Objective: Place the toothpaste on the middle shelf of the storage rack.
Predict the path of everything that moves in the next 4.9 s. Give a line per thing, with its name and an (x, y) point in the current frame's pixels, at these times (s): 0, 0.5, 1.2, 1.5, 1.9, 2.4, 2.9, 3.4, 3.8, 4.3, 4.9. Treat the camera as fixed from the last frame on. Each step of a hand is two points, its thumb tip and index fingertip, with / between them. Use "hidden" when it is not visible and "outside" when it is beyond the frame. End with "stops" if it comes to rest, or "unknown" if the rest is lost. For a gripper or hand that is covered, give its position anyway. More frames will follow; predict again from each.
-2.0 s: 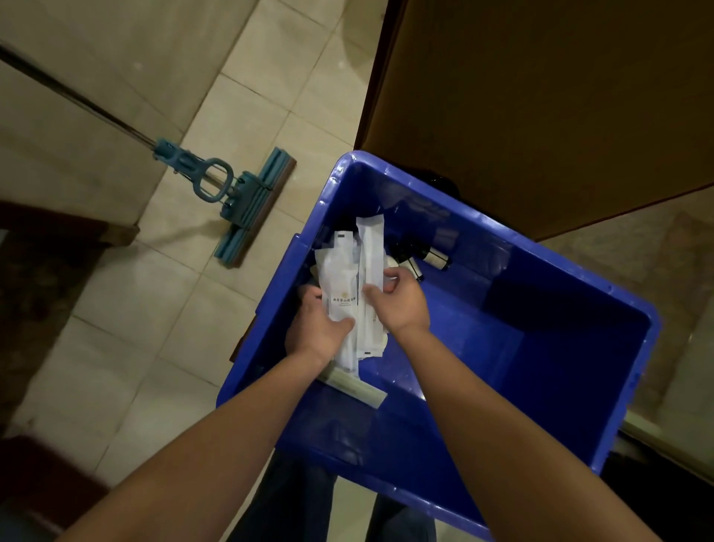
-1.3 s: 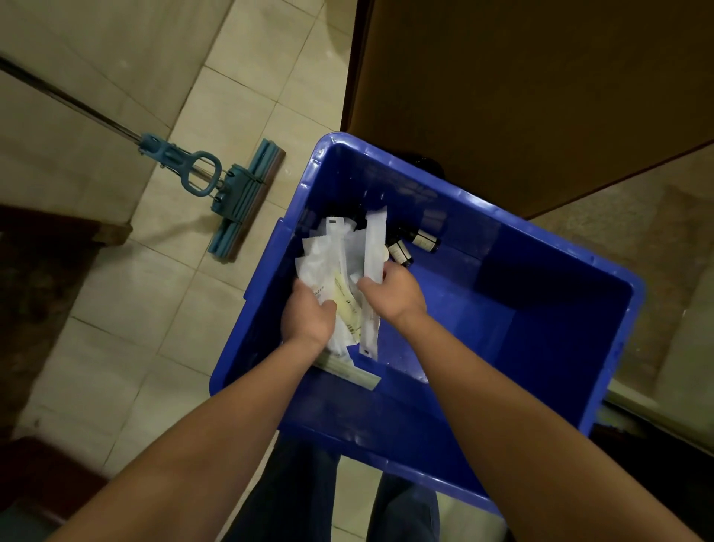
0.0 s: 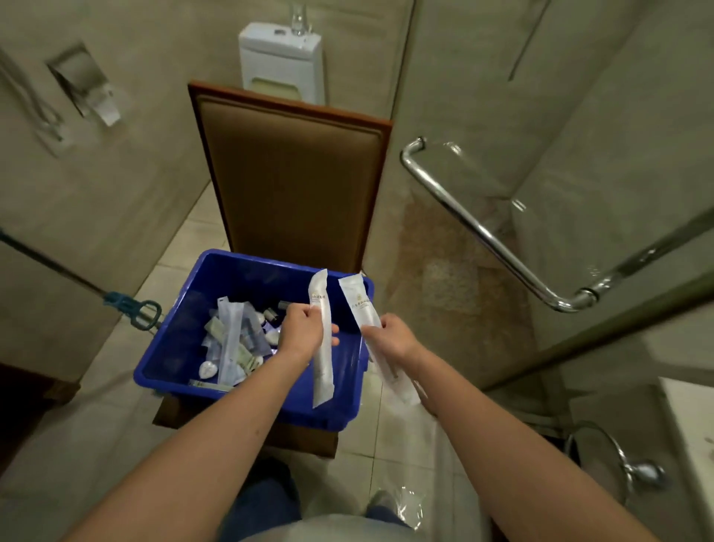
long white amenity packet: (377, 336) (491, 371) outside outside hidden hidden hidden hidden hidden hidden hidden
long white amenity packet: (321, 339) (423, 351) (562, 519) outside outside hidden hidden hidden hidden hidden hidden
left hand: (314, 307)/(323, 312) (430, 332)/(426, 327) (586, 503)/(583, 506) outside outside unknown
right hand: (366, 331)/(361, 337) (472, 344)/(476, 345) outside outside outside unknown

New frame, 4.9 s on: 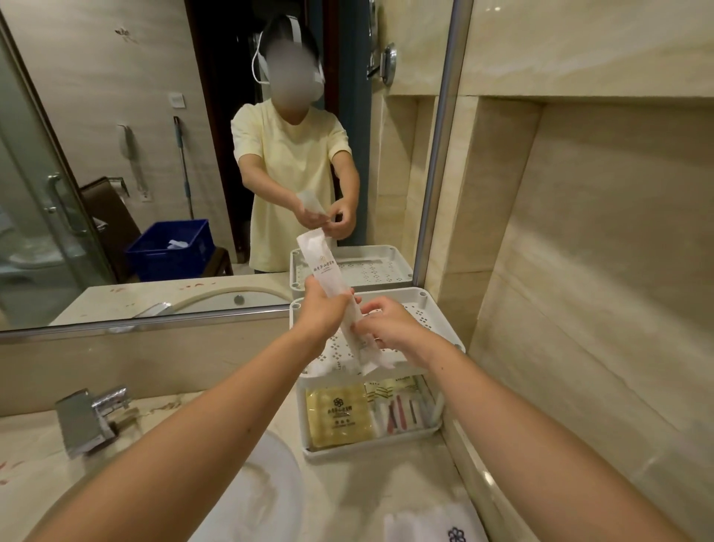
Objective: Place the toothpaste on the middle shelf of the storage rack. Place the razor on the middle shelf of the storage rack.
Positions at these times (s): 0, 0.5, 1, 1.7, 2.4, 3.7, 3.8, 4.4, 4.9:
long white amenity packet: (338, 300) (363, 341) (363, 355) (345, 369) (345, 369) hidden hidden hidden hidden
left hand: (345, 297)/(329, 281) (335, 328)/(321, 301) (345, 357)/(343, 337) (236, 412)/(220, 373) outside unknown
right hand: (355, 331)/(356, 314) (398, 334)/(381, 331) (386, 345)/(364, 334) (262, 399)/(251, 359) outside unknown

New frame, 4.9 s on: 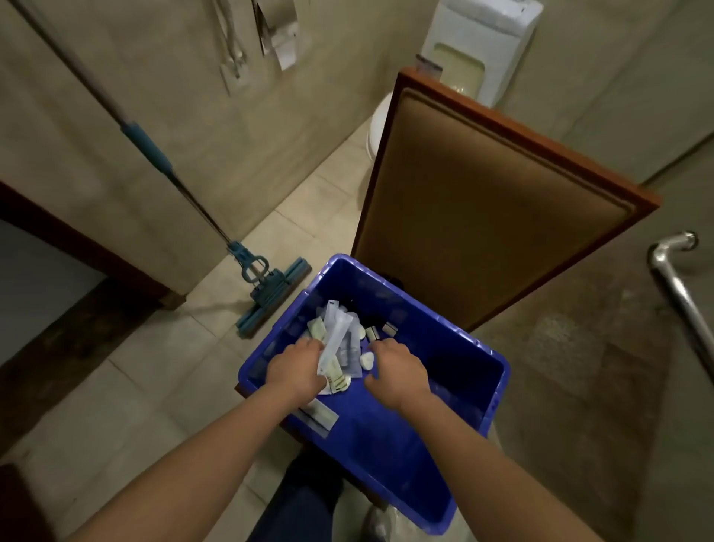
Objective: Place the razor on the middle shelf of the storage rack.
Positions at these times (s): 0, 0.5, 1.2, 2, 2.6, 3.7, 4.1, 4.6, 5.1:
long white packet with hang hole: (332, 344) (332, 344) (318, 335) (319, 340) (332, 352) outside outside hidden hidden
long white packet with hang hole: hidden (327, 305) (327, 305) (321, 313) (354, 327) outside hidden hidden hidden
left hand: (324, 373)/(320, 345) (325, 369)/(318, 351) (315, 348)/(307, 342) (315, 352)/(310, 348) (334, 352)/(330, 347) outside outside unknown
right hand: (369, 372)/(371, 347) (350, 356)/(355, 342) (345, 343)/(348, 333) (326, 335)/(331, 335) (364, 330)/(365, 338) outside unknown

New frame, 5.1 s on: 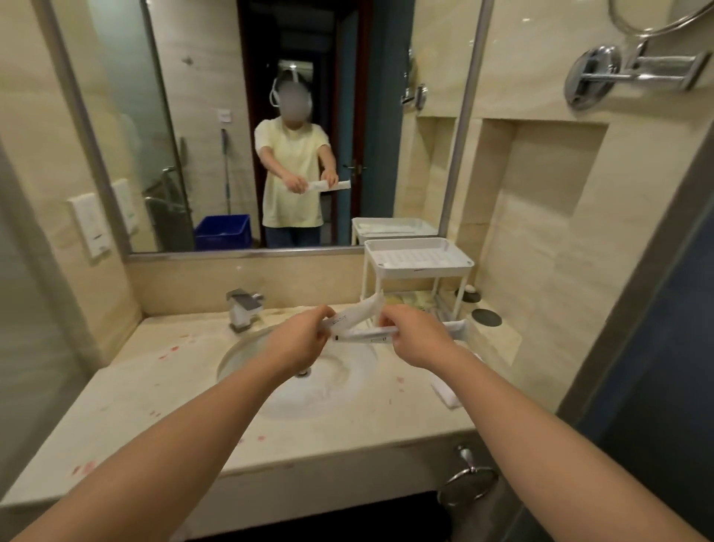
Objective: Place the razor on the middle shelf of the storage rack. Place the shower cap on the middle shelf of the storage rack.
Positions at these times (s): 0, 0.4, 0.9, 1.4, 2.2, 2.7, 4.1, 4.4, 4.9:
long white packet with hang hole: (339, 321) (377, 271) (400, 239) (408, 244) (421, 261) (401, 261) hidden hidden hidden
long white packet with hang hole: (398, 332) (421, 288) (433, 249) (424, 254) (425, 266) hidden hidden hidden hidden
left hand: (326, 327)/(333, 314) (367, 273)/(372, 262) (394, 240)/(398, 233) (403, 245)/(406, 245) (417, 256)/(418, 257) (392, 251)/(391, 242) outside outside unknown
right hand: (401, 333)/(382, 330) (416, 289)/(405, 285) (429, 252)/(418, 247) (419, 256)/(408, 256) (431, 255)/(423, 255) (411, 251)/(402, 243) (90, 502)/(60, 486) outside unknown

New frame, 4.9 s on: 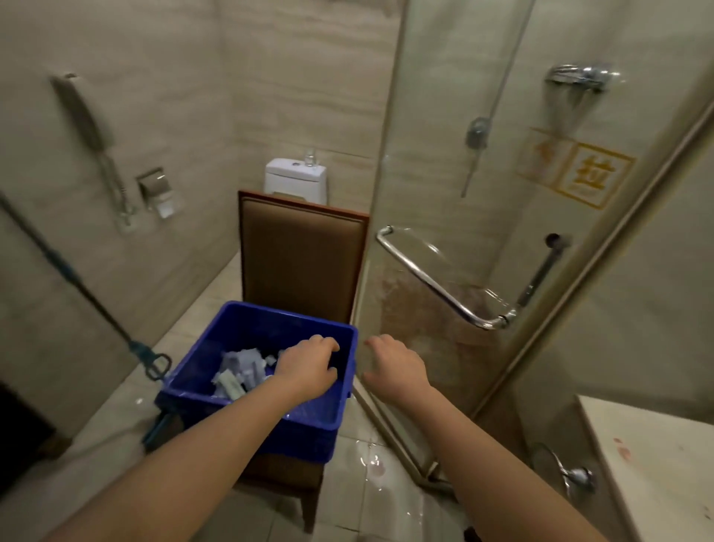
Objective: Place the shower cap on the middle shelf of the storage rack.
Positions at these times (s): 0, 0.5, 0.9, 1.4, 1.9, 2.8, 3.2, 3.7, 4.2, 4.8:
pale yellow striped packet: (232, 387) (232, 387) (232, 387) (232, 387) (232, 387) (232, 389) (230, 393) (240, 377) (264, 336) (313, 340)
pale yellow striped packet: hidden hidden hidden (231, 427) (231, 427) (231, 428) (232, 431) (233, 419) (251, 372) (279, 344)
left hand: (336, 364)/(338, 341) (273, 334)/(271, 318) (251, 340)/(246, 332) (225, 359)/(224, 351) (216, 383)/(219, 379) (221, 411)/(227, 412) (220, 415)/(225, 416) (221, 406)/(225, 408) (238, 368)/(241, 365) (284, 338)/(272, 351)
right hand: (366, 364)/(362, 340) (304, 330)/(296, 310) (286, 327)/(279, 316) (268, 342)/(263, 334) (248, 367)/(249, 357) (242, 390)/(243, 389) (242, 392)/(241, 396) (251, 373)/(251, 379) (280, 341)/(272, 340) (305, 332)/(304, 341)

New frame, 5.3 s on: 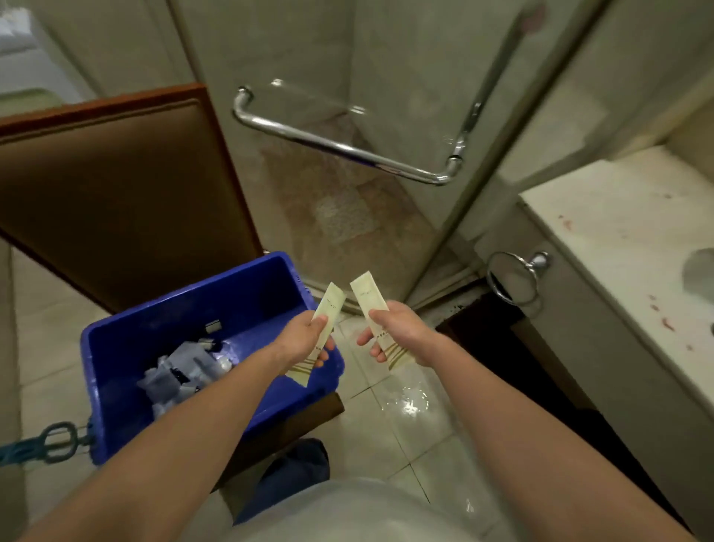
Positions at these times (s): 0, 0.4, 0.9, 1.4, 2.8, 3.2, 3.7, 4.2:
pale yellow striped packet: (380, 320) (541, 351) outside outside outside outside outside outside
pale yellow striped packet: (316, 334) (472, 328) (689, 371) outside outside outside outside outside
left hand: (324, 315)/(330, 323) (488, 314)/(484, 330) outside/(709, 392) outside outside outside outside outside
right hand: (372, 311)/(368, 309) (543, 339)/(534, 344) outside outside outside outside outside outside

